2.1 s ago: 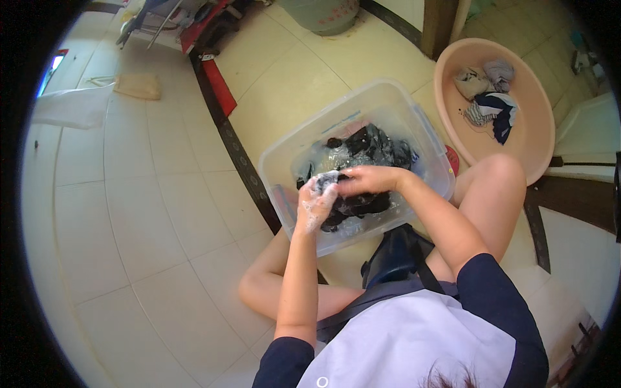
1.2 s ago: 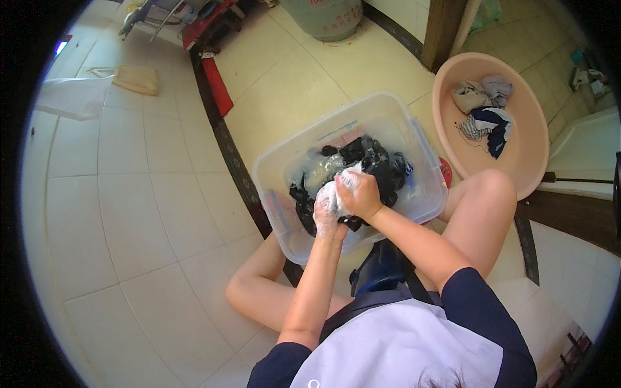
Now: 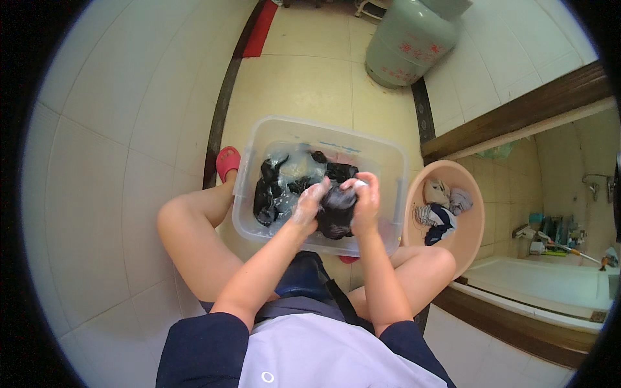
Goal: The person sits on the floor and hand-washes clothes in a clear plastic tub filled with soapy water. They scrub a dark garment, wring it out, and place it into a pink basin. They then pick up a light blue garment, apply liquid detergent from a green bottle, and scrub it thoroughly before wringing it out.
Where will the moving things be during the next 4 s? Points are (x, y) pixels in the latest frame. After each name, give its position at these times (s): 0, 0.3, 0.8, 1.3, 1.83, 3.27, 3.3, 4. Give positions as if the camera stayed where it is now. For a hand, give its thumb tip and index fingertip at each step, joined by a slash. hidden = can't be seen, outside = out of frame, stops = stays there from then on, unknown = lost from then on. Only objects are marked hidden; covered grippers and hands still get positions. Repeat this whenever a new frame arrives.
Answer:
black garment: (337, 207) (333, 210) (335, 214) (363, 208) (342, 202) (303, 215) (303, 215) (314, 226)
left hand: (324, 178)/(330, 187) (324, 178)/(335, 186) (338, 177)/(334, 200) (334, 212)/(331, 202) (335, 184)/(339, 183) (294, 200)/(291, 199) (295, 203)/(291, 201) (295, 212)/(296, 212)
right hand: (356, 182)/(359, 175) (345, 183)/(348, 191) (328, 223)/(338, 208) (408, 192)/(398, 175) (345, 174)/(349, 176) (319, 232)/(328, 230) (320, 232)/(328, 231) (346, 216)/(346, 211)

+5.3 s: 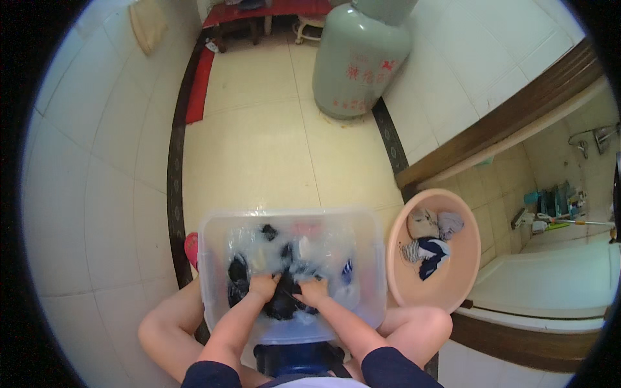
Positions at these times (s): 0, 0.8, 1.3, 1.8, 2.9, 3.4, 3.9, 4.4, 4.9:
black garment: (284, 296) (301, 282) (290, 292) (297, 290) (294, 284) (292, 281) (297, 293) (297, 312) (280, 294)
left hand: (270, 282)/(277, 273) (288, 271)/(296, 275) (278, 290)/(277, 277) (281, 276)/(285, 281) (280, 283)/(265, 274) (270, 265)/(280, 264) (274, 276)/(282, 284) (276, 282)/(286, 297) (258, 281)/(255, 275)
right hand: (296, 295)/(303, 285) (299, 267)/(308, 267) (306, 292)/(303, 284) (268, 301)/(276, 300) (316, 282)/(319, 275) (268, 291)/(277, 283) (282, 286)/(287, 289) (304, 267)/(281, 283) (299, 303)/(304, 289)

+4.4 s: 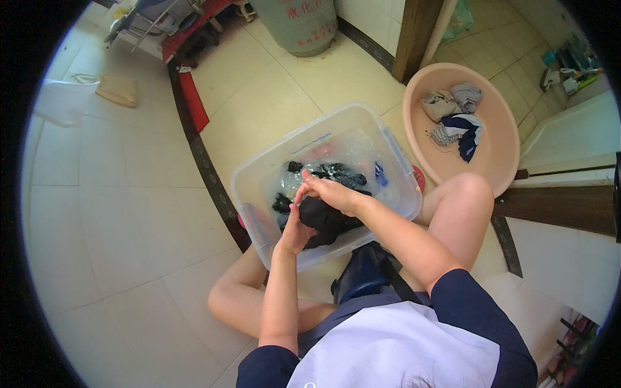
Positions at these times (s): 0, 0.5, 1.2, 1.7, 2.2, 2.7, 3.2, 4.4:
black garment: (325, 218) (318, 214) (332, 219) (334, 195) (336, 209) (332, 205) (335, 203) (338, 198)
left hand: (297, 197)/(313, 209) (291, 208)/(289, 205) (311, 206)/(309, 203) (323, 194)/(334, 194) (311, 194)/(323, 196) (310, 202)/(317, 197) (306, 190)/(314, 198) (319, 190)/(330, 191)
right hand: (307, 169)/(302, 196) (338, 217)/(341, 203) (334, 193)/(339, 193) (322, 193)/(328, 199) (334, 181)/(343, 179) (331, 197)/(338, 190) (300, 205)/(311, 214) (313, 192)/(321, 203)

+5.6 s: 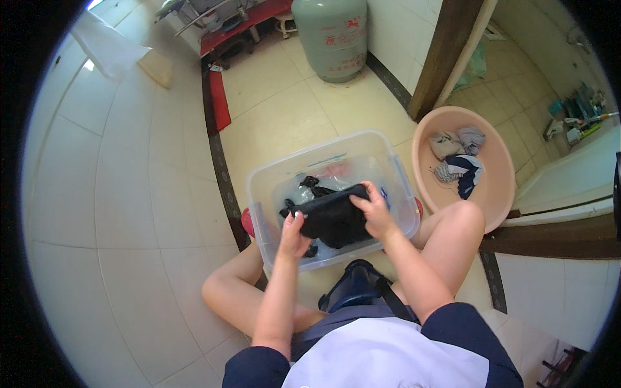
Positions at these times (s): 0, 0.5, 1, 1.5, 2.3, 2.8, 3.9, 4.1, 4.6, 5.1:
black garment: (335, 215) (336, 209) (341, 215) (342, 209) (309, 228) (327, 214) (327, 215) (328, 221) (329, 214) (336, 238)
left hand: (304, 212)/(314, 206) (320, 209)/(329, 208) (314, 216)/(325, 214) (319, 204)/(317, 222) (299, 221)/(301, 214) (299, 198)/(310, 203) (336, 240)/(329, 219) (335, 238)/(333, 222) (307, 199)/(299, 198) (320, 217)/(323, 218)
right hand: (346, 201)/(347, 193) (325, 204)/(330, 214) (309, 231)/(315, 230) (326, 207)/(328, 220) (339, 245)/(334, 224) (301, 236)/(300, 220) (320, 225)/(322, 223) (342, 201)/(342, 203) (346, 197)/(349, 191) (346, 213)/(352, 214)

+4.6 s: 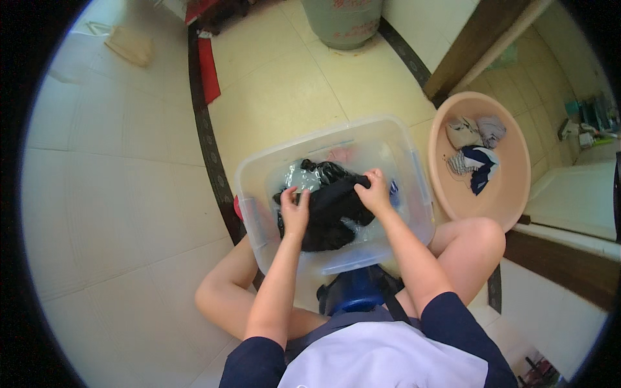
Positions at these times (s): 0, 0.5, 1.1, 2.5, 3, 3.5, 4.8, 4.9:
black garment: (333, 209) (338, 229) (336, 205) (333, 213) (330, 222) (323, 220) (334, 207) (333, 205)
left hand: (307, 191)/(298, 189) (321, 205)/(324, 205) (318, 200)/(326, 203) (311, 205)/(326, 203) (306, 228)/(314, 210) (292, 230)/(287, 222) (315, 201)/(325, 196) (316, 201)/(329, 196)
right hand: (353, 190)/(356, 183) (351, 202)/(356, 201) (320, 203)/(326, 209) (319, 191)/(325, 197) (346, 245)/(344, 226) (351, 220)/(352, 217) (344, 217)/(344, 214) (340, 224)/(339, 219)

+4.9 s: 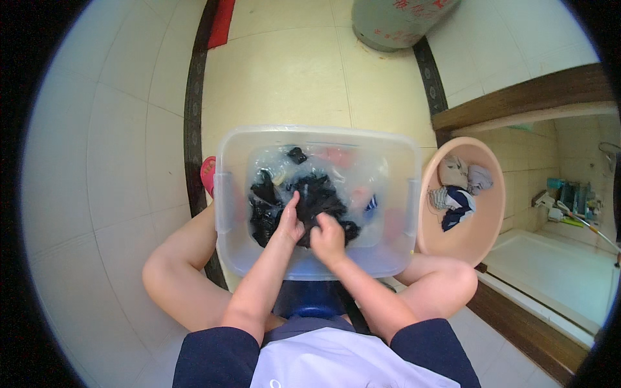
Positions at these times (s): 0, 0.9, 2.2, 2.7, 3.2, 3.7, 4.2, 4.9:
black garment: (312, 204) (313, 215) (307, 205) (318, 215) (319, 220) (311, 204) (290, 214) (290, 223)
left hand: (294, 193)/(308, 192) (310, 199)/(313, 191) (301, 222)/(305, 205) (308, 193)/(324, 196) (303, 204)/(312, 208) (300, 191)/(301, 182) (286, 189)/(287, 184) (235, 211)/(234, 203)
right hand: (317, 227)/(317, 221) (330, 211)/(332, 202) (329, 239)/(324, 218) (300, 252)/(292, 237) (331, 200)/(333, 199) (343, 206)/(348, 196) (325, 225)/(324, 206) (336, 226)/(338, 209)

